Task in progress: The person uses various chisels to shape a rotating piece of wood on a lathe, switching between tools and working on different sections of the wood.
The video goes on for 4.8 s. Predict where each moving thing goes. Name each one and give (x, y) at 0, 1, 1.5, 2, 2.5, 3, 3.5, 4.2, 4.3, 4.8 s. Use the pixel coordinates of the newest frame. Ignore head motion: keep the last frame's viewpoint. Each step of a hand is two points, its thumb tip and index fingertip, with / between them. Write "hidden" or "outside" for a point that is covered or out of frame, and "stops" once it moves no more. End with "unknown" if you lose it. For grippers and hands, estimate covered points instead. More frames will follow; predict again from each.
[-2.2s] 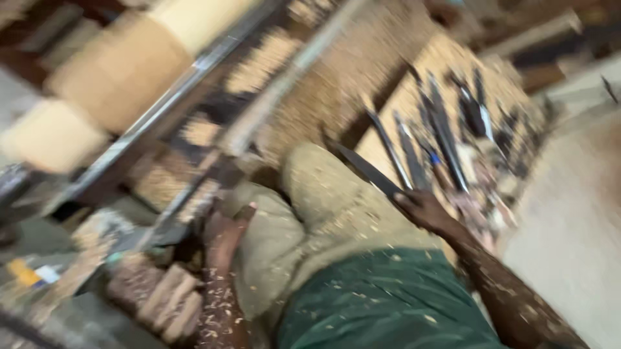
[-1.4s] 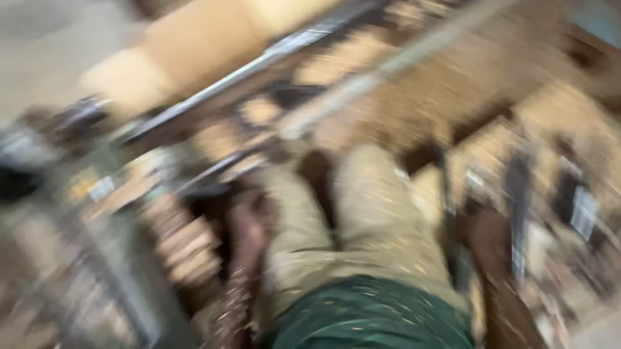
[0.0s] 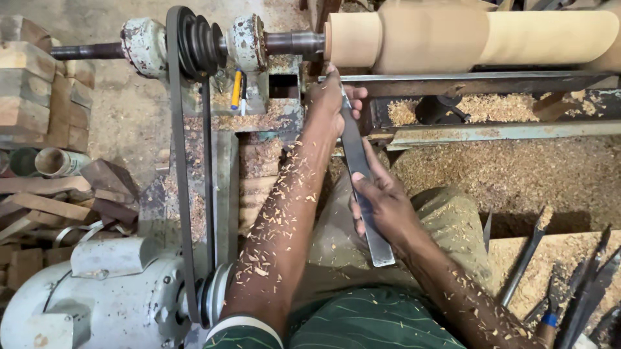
flat steel chisel with a shiny tip: (358, 170) (353, 168) (348, 169) (308, 167) (347, 166) (360, 166) (315, 169) (336, 158) (334, 156) (312, 162)
left hand: (329, 65)/(353, 87) (333, 60)/(354, 87) (334, 63)/(351, 83) (346, 70)/(348, 79) (339, 62)/(352, 80) (330, 61)/(353, 87) (336, 64)/(344, 77) (332, 58)/(347, 78) (329, 58)/(348, 77) (334, 66)/(344, 81)
right hand: (354, 179)/(367, 139) (349, 182)/(366, 139) (343, 182)/(363, 140) (292, 173)/(330, 136) (339, 179)/(366, 139) (357, 182)/(370, 139) (304, 177)/(338, 140) (329, 175)/(355, 135) (327, 175)/(353, 134) (298, 175)/(335, 140)

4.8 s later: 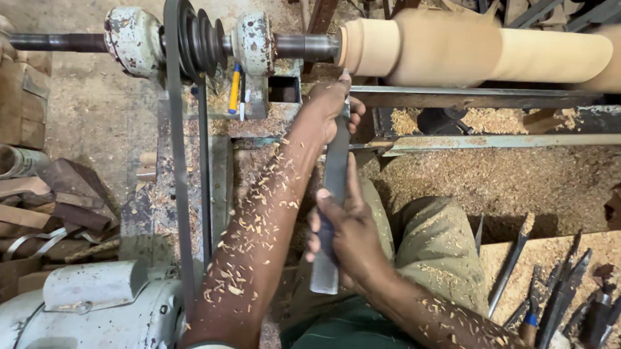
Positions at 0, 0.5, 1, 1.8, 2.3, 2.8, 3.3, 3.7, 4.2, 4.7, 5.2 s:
flat steel chisel with a shiny tip: (335, 182) (339, 181) (323, 176) (315, 175) (304, 170) (298, 172) (301, 171) (298, 169) (318, 176) (359, 179) (386, 181)
left hand: (346, 74)/(354, 90) (344, 76)/(353, 87) (342, 84)/(347, 95) (340, 80)/(350, 105) (336, 78)/(340, 99) (339, 78)/(341, 106) (339, 73)/(342, 106) (338, 76)/(341, 107) (341, 81)/(348, 107) (346, 76)/(357, 95) (353, 76)/(377, 100)
right hand: (321, 197)/(355, 157) (325, 195)/(355, 155) (319, 184)/(304, 199) (309, 179)/(293, 199) (293, 174)/(278, 194) (287, 171)/(270, 192) (289, 169)/(272, 191) (285, 169)/(269, 188) (310, 183)/(299, 206) (359, 186)/(353, 209) (398, 194)/(384, 188)

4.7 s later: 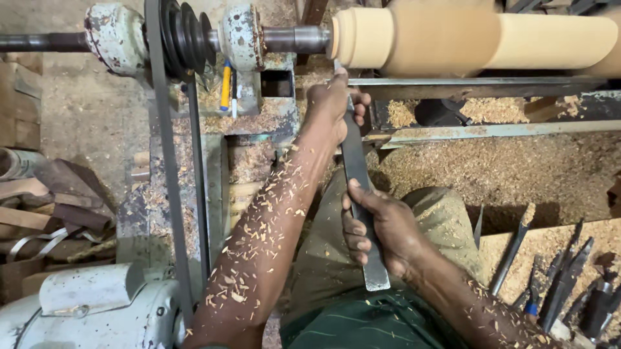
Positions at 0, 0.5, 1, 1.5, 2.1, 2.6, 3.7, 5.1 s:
flat steel chisel with a shiny tip: (356, 175) (384, 176) (381, 176) (380, 176) (370, 181) (379, 191) (404, 182) (401, 179)
left hand: (341, 68)/(353, 88) (348, 69)/(373, 93) (344, 68)/(369, 92) (343, 66)/(367, 91) (342, 64)/(353, 80) (361, 78)/(385, 103) (375, 67)/(393, 92) (372, 66)/(396, 95)
right hand: (355, 183)/(349, 207) (395, 190)/(382, 184) (394, 210)/(396, 164) (393, 208)/(395, 163) (382, 212)/(390, 163) (385, 229)/(402, 181) (425, 214)/(430, 168) (422, 211)/(428, 164)

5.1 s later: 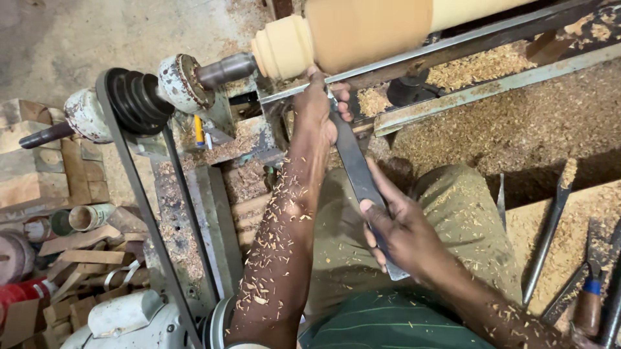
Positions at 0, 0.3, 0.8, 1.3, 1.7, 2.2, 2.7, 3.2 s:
flat steel chisel with a shiny tip: (357, 174) (354, 175) (378, 171) (366, 173) (365, 173) (381, 168) (361, 175) (391, 155)
left hand: (310, 66)/(345, 87) (312, 63)/(344, 85) (310, 68)/(336, 83) (313, 66)/(331, 80) (314, 66)/(333, 80) (310, 67)/(333, 78) (313, 69)/(344, 85) (307, 69)/(341, 81)
right hand: (363, 210)/(371, 157) (357, 210)/(367, 160) (383, 197)/(381, 149) (372, 202)/(374, 153) (370, 203)/(375, 153) (391, 194)/(388, 151) (366, 210)/(371, 156) (402, 183)/(393, 135)

